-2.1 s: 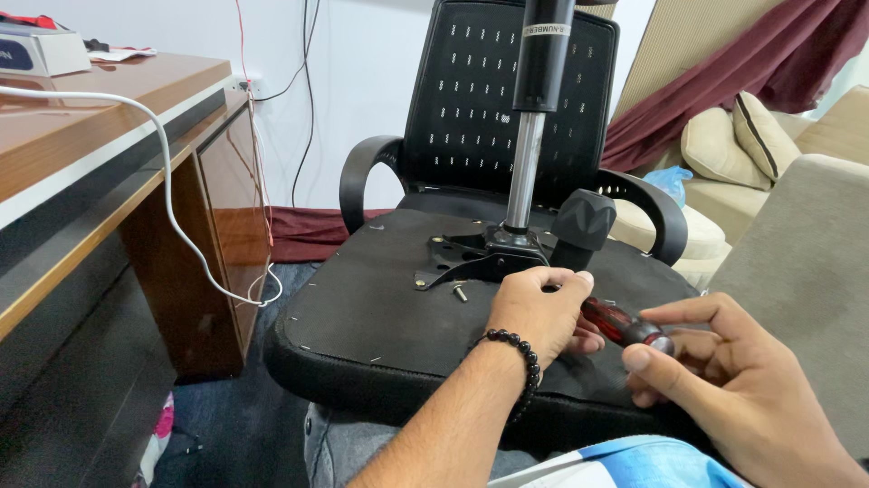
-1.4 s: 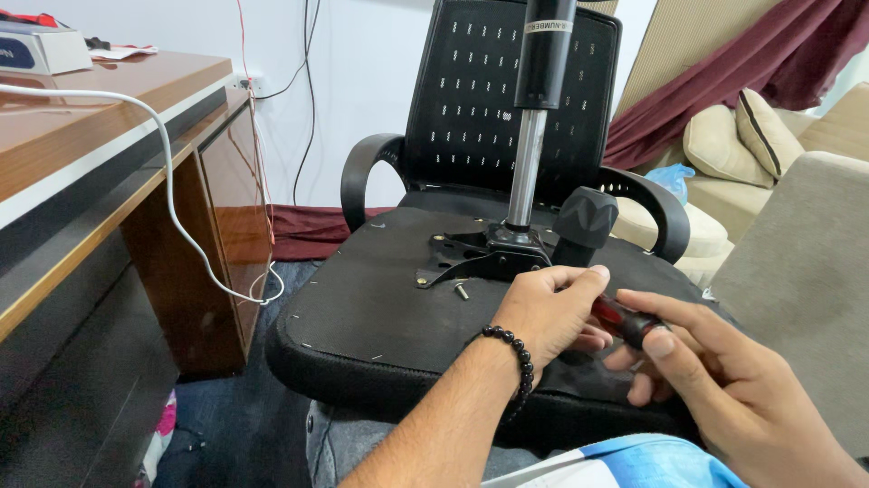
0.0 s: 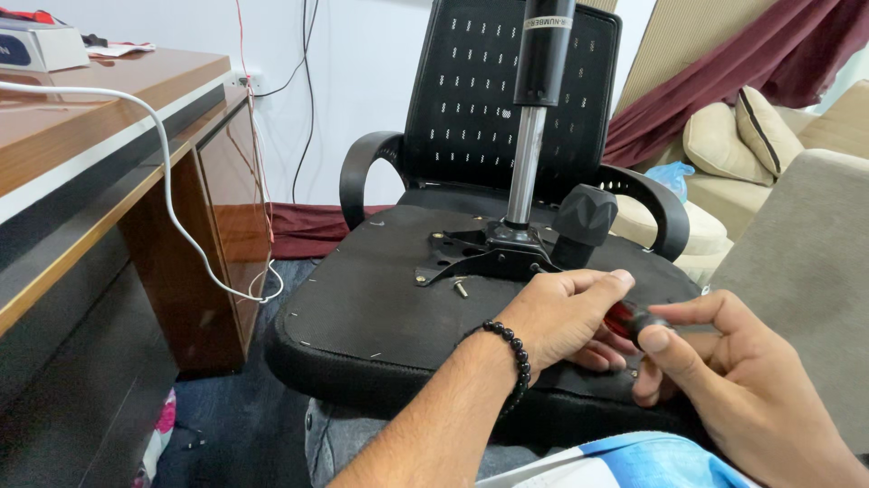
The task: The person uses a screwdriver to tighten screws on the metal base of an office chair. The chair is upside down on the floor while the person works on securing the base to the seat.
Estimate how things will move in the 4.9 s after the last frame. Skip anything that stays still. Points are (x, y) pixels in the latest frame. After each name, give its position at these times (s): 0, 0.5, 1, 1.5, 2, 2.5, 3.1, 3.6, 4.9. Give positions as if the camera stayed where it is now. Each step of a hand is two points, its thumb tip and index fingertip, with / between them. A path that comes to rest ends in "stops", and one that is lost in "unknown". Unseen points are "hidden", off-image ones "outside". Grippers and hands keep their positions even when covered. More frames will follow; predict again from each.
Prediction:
red and black screwdriver: (623, 317) (616, 315) (604, 329) (621, 318) (612, 315) (618, 287) (575, 275) (585, 276) (574, 276)
left hand: (625, 274)/(632, 294) (603, 268)/(589, 294) (580, 278)/(573, 303) (609, 285)/(567, 266) (587, 270)/(556, 266) (586, 294)/(582, 267) (589, 281)/(541, 231) (590, 288)/(584, 260) (567, 296)/(558, 269)
right hand: (664, 338)/(665, 323) (650, 353)/(655, 318) (636, 378)/(657, 370) (639, 352)/(668, 345) (634, 346)/(625, 299) (581, 258)/(566, 260) (570, 301)/(577, 257) (590, 306)/(588, 255) (574, 298)/(582, 256)

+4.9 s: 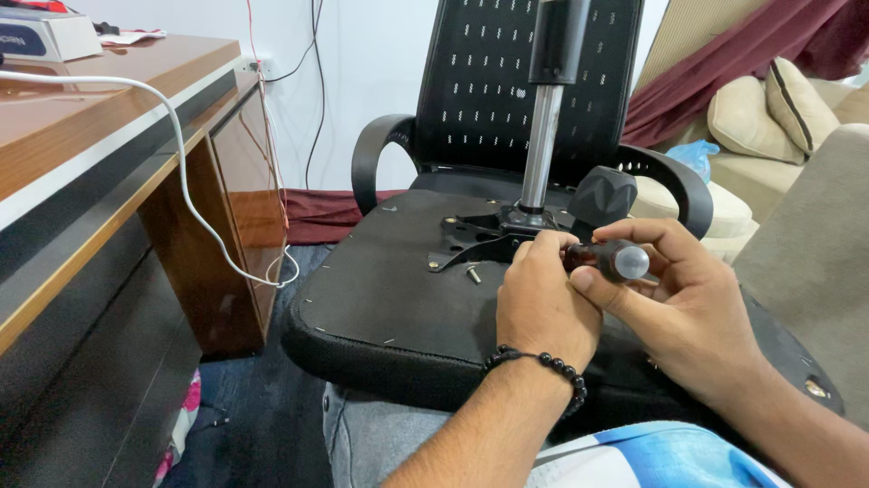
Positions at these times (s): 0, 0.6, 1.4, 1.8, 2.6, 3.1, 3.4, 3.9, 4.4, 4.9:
red and black screwdriver: (588, 258) (593, 261) (587, 255) (587, 247) (588, 270) (594, 267) (600, 258) (602, 262) (609, 255) (600, 264)
left hand: (581, 279)/(572, 251) (585, 281)/(572, 250) (581, 270)/(572, 248) (585, 281)/(586, 232) (595, 276)/(589, 254) (586, 278)/(586, 252) (586, 282)/(583, 236) (590, 283)/(591, 247) (593, 278)/(588, 235) (591, 282)/(597, 244)
right hand: (588, 280)/(596, 237) (592, 290)/(586, 248) (595, 280)/(615, 207) (600, 280)/(602, 226) (585, 298)/(574, 252) (590, 294)/(579, 246) (598, 275)/(619, 236) (601, 286)/(592, 245) (607, 278)/(620, 230) (591, 289)/(609, 248)

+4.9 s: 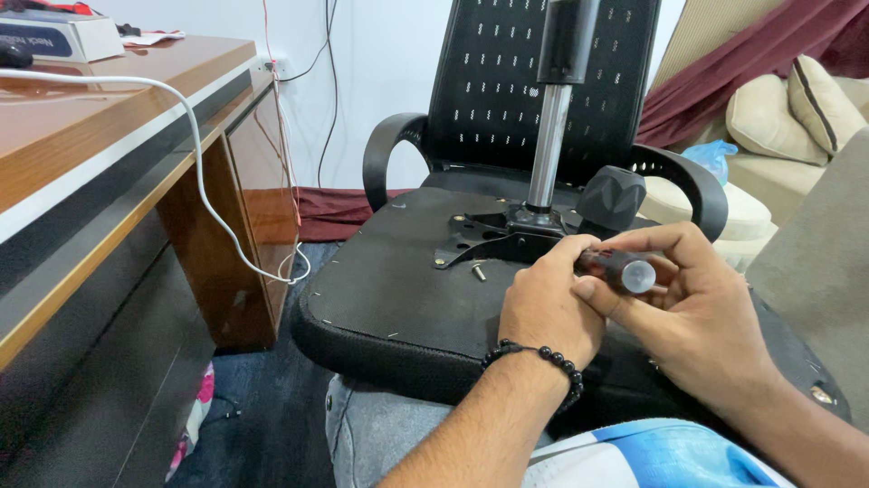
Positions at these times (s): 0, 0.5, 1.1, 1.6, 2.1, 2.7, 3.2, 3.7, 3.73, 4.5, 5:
red and black screwdriver: (604, 266) (649, 264) (620, 258) (600, 282) (580, 274) (583, 277) (588, 267) (608, 283) (609, 286) (598, 284) (588, 280)
left hand: (595, 283)/(602, 245) (621, 288)/(607, 260) (613, 289)/(616, 245) (609, 293)/(585, 225) (531, 242)/(571, 265) (581, 282)/(561, 267) (583, 280)/(557, 236) (598, 276)/(604, 228) (606, 282)/(605, 247) (598, 284)/(585, 284) (599, 275)/(582, 227)
right hand: (595, 291)/(614, 249) (619, 255)/(651, 246) (627, 286)/(652, 240) (605, 325)/(624, 268) (599, 316)/(601, 262) (601, 322)/(615, 268) (612, 287)/(647, 290) (591, 318)/(601, 264) (589, 317)/(599, 262) (589, 316)/(589, 261) (604, 326)/(600, 266)

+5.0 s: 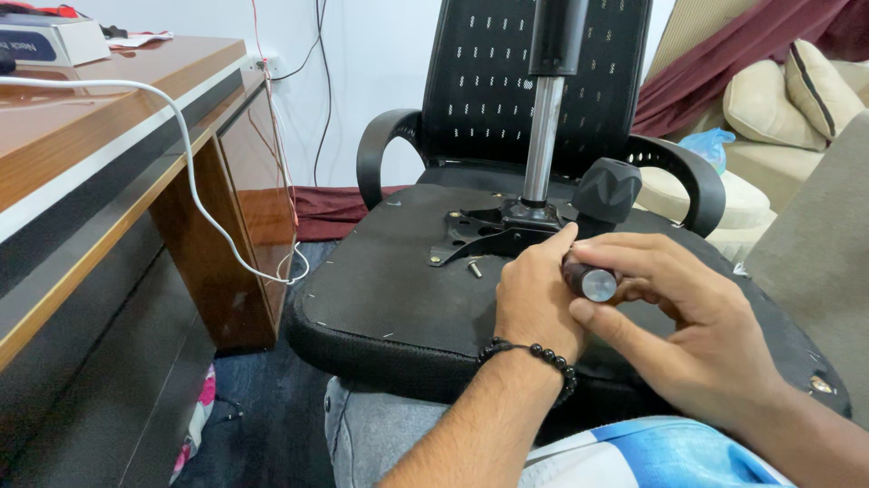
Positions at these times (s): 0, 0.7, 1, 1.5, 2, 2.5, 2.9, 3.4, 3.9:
red and black screwdriver: (580, 275) (603, 264) (597, 268) (618, 246) (623, 253) (608, 259) (598, 254) (611, 259) (613, 259)
left hand: (592, 269)/(574, 222) (611, 286)/(602, 250) (598, 277)/(602, 220) (623, 264)/(604, 235) (638, 275)/(587, 225) (611, 281)/(602, 239) (597, 276)/(587, 237) (609, 281)/(610, 229) (612, 283)/(610, 231)
right hand: (596, 320)/(591, 260) (589, 296)/(622, 244) (609, 306)/(598, 246) (639, 275)/(631, 219) (636, 256)/(678, 235) (620, 291)/(614, 231) (609, 290)/(616, 234) (617, 293)/(621, 230) (608, 290)/(622, 236)

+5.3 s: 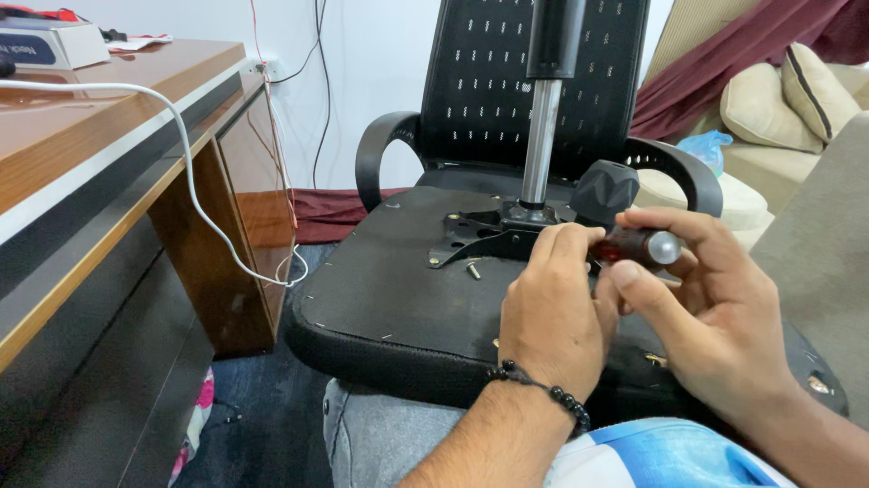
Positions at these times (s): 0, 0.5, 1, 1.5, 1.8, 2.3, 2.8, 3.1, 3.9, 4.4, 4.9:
red and black screwdriver: (618, 245) (605, 253) (606, 254) (611, 252) (624, 259) (616, 254) (603, 255) (599, 271) (615, 251) (619, 252) (629, 243)
left hand: (615, 269)/(597, 233) (596, 288)/(590, 239) (612, 284)/(589, 239) (628, 272)/(595, 232) (625, 291)/(608, 247) (628, 283)/(609, 238) (611, 290)/(597, 243) (599, 279)/(595, 222) (618, 280)/(602, 233) (616, 278)/(602, 236) (616, 263)/(598, 240)
right hand: (631, 281)/(639, 223) (615, 283)/(638, 228) (620, 278)/(657, 236) (628, 273)/(625, 223) (626, 273)/(644, 236) (626, 275)/(626, 234) (625, 292)/(615, 228) (597, 296)/(628, 252) (625, 287)/(623, 228) (628, 284)/(625, 221) (637, 258)/(635, 220)

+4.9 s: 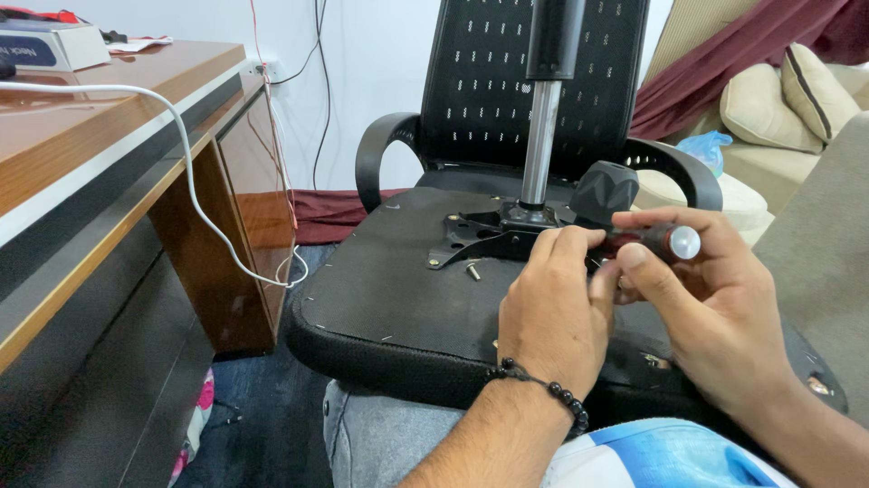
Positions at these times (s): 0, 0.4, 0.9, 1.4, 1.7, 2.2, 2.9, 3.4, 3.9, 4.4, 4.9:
red and black screwdriver: (629, 243) (625, 234) (620, 236) (624, 241) (623, 226) (613, 235) (616, 232) (625, 246) (617, 223) (636, 247) (646, 238)
left hand: (615, 263)/(598, 240) (621, 264)/(603, 220) (623, 265)/(595, 223) (628, 271)/(594, 236) (620, 255)/(601, 217) (617, 259)/(593, 221) (620, 257)/(593, 218) (631, 277)/(593, 219) (624, 250)/(597, 201) (644, 290)/(616, 230) (642, 277)/(613, 228)
right hand: (637, 258)/(635, 220) (634, 250)/(653, 227) (627, 268)/(629, 207) (626, 265)/(641, 219) (636, 257)/(639, 195) (620, 271)/(626, 212) (625, 266)/(626, 213) (626, 262)/(659, 233) (638, 260)/(633, 210) (627, 262)/(661, 234) (639, 250)/(667, 232)

